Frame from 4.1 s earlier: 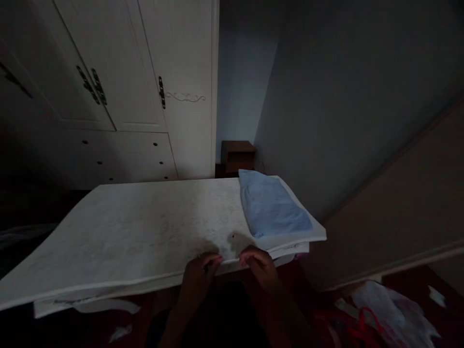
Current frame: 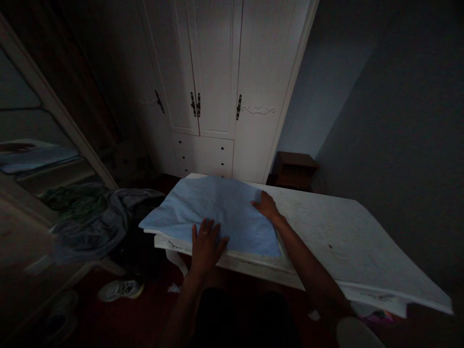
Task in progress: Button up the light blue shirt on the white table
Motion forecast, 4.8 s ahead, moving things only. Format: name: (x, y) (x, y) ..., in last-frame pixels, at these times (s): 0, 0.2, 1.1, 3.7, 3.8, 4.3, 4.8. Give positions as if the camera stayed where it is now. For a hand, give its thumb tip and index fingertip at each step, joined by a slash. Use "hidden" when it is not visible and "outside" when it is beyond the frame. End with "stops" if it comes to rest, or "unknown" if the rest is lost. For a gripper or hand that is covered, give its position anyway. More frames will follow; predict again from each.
light blue button-up shirt: (214, 214) (213, 212) (232, 205) (218, 242) (220, 240) (230, 227) (229, 229)
left hand: (225, 237)/(220, 225) (225, 235)/(221, 223) (216, 205)/(220, 209) unknown
right hand: (252, 202)/(258, 192) (248, 192)/(250, 186) (246, 228)/(243, 235) (274, 185)/(276, 181) (262, 214)/(262, 206) (222, 277)/(227, 246) (251, 261)/(244, 251)

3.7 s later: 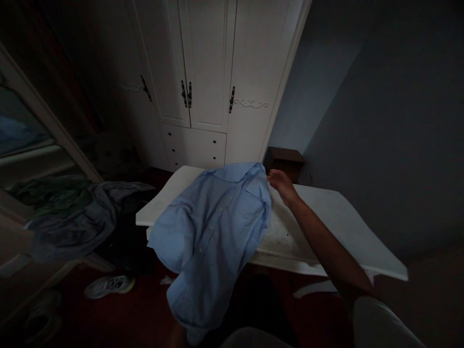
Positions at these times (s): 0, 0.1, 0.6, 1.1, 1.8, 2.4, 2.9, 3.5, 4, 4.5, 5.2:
light blue button-up shirt: (214, 232) (216, 229) (226, 216) (225, 219) (229, 211) stops
right hand: (267, 177)/(269, 173) (257, 204)/(256, 197) (220, 262)/(224, 234) (246, 247)/(240, 239) (253, 238)/(249, 232) (241, 231)/(234, 224) (236, 238)/(230, 229) (239, 233)/(235, 232) (236, 233)/(232, 232) (235, 232)/(233, 233) (238, 228)/(234, 231)

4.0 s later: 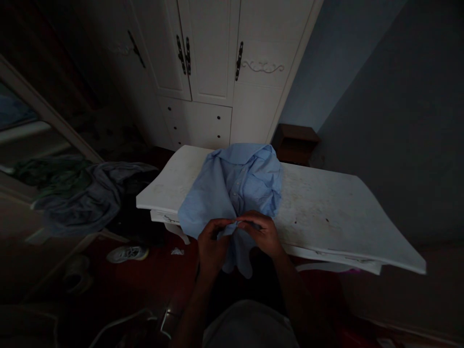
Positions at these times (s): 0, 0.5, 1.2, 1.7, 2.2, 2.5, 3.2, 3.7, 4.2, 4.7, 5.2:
left hand: (231, 233)/(230, 223) (229, 235)/(224, 229) (224, 226)/(213, 229) (221, 232)/(218, 217) (229, 219)/(227, 209) (231, 214)/(234, 209) stops
right hand: (239, 223)/(234, 222) (238, 221)/(236, 222) (241, 217)/(237, 219) (250, 224)/(245, 226) (229, 214)/(226, 216) (234, 208)/(231, 207) (240, 205)/(232, 199) (231, 209)/(228, 208) stops

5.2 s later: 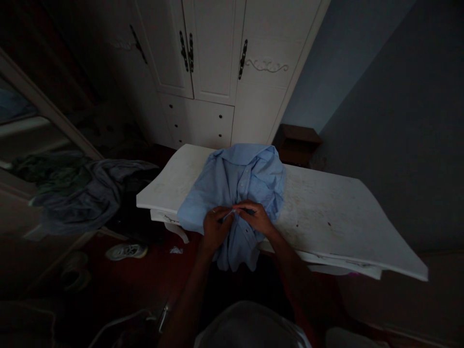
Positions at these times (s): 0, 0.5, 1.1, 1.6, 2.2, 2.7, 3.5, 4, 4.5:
light blue button-up shirt: (233, 195) (234, 195) (232, 198) (231, 197) (231, 196) (232, 195) (233, 196) (237, 209) (237, 207)
left hand: (232, 214)/(237, 213) (230, 213)/(233, 212) (230, 214)/(230, 206) (244, 201)/(243, 198) (234, 199)/(241, 196) (234, 195)/(240, 195) (227, 189)/(230, 189) (231, 215)/(235, 216) (233, 178)/(235, 158)
right hand: (236, 210)/(231, 208) (238, 207)/(233, 206) (261, 219)/(256, 218) (244, 202)/(242, 194) (243, 199)/(237, 192) (242, 195)/(237, 192) (249, 193)/(247, 192) (261, 219)/(258, 216) (261, 190)/(258, 179)

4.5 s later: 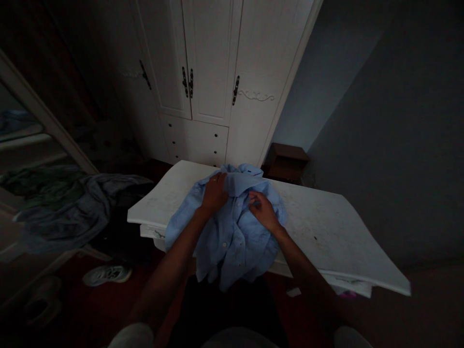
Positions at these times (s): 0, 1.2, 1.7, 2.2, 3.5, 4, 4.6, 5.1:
light blue button-up shirt: (228, 221) (235, 222) (234, 222) (227, 221) (217, 222) (218, 221) (222, 220) (223, 222)
left hand: (224, 193)/(227, 175) (222, 209)/(229, 191) (203, 177)/(208, 173) (179, 169)/(171, 163) (211, 217)/(211, 210) (219, 222)/(218, 220) (217, 218)/(218, 218) (220, 218)/(218, 221)
right hand: (250, 205)/(247, 194) (285, 185)/(285, 189) (297, 194)/(298, 193) (309, 201)/(314, 198) (218, 217)/(219, 219) (219, 216)/(219, 219) (219, 215)/(217, 215) (221, 215)/(216, 214)

